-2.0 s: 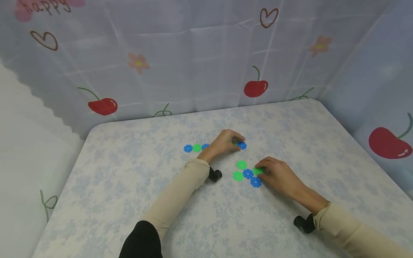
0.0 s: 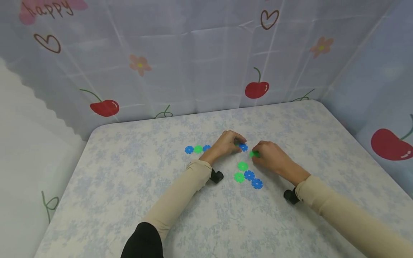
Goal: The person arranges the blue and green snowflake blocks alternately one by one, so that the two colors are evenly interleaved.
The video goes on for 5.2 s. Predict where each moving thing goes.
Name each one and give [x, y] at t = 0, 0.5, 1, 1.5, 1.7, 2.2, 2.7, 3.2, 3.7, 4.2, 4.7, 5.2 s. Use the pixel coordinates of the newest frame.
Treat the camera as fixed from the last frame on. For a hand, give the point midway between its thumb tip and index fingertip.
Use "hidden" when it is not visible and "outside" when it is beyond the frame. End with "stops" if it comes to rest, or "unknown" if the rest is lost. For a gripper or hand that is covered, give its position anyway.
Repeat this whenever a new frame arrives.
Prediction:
green snowflake block: [254, 154] [252, 146] stops
blue snowflake block: [257, 183] [257, 183] [257, 183] [257, 183] [257, 183] [256, 184] [263, 166] [263, 147] [262, 145] stops
right hand: [255, 155] [253, 147] [255, 147] [257, 180] [257, 183] [257, 185] [265, 167] [264, 148] [262, 144] [261, 144] [263, 144] [246, 165]

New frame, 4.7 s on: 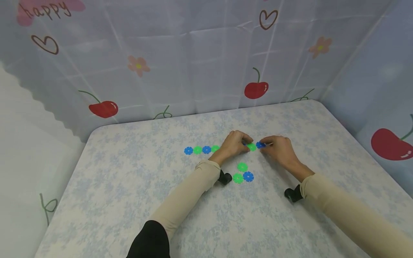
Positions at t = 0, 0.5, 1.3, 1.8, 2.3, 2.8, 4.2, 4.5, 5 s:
green snowflake block: [242, 167] [242, 167] [246, 163] [268, 149] [270, 143] stops
blue snowflake block: [248, 176] [248, 176] [248, 176] [248, 176] [248, 176] [248, 176] [248, 175] [249, 176] [263, 160]
left hand: [254, 145] [253, 145] [254, 146] [254, 146] [262, 143] stops
right hand: [262, 145] [246, 166] [247, 164] [269, 150] [272, 144] [270, 143] [248, 175] [249, 178] [264, 161]

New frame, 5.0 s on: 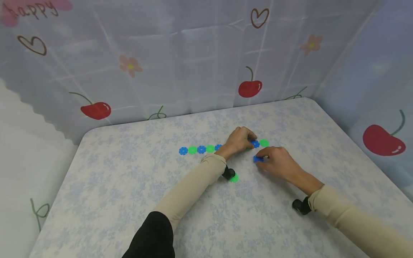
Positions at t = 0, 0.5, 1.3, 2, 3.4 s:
blue snowflake block: [257, 159] [277, 143] [272, 140] stops
green snowflake block: [234, 178] [234, 178] [234, 178] [234, 178] [273, 158]
left hand: [257, 143] [257, 143] [257, 143] [257, 142] [275, 139]
right hand: [258, 160] [277, 144] [273, 139] [234, 176] [274, 159]

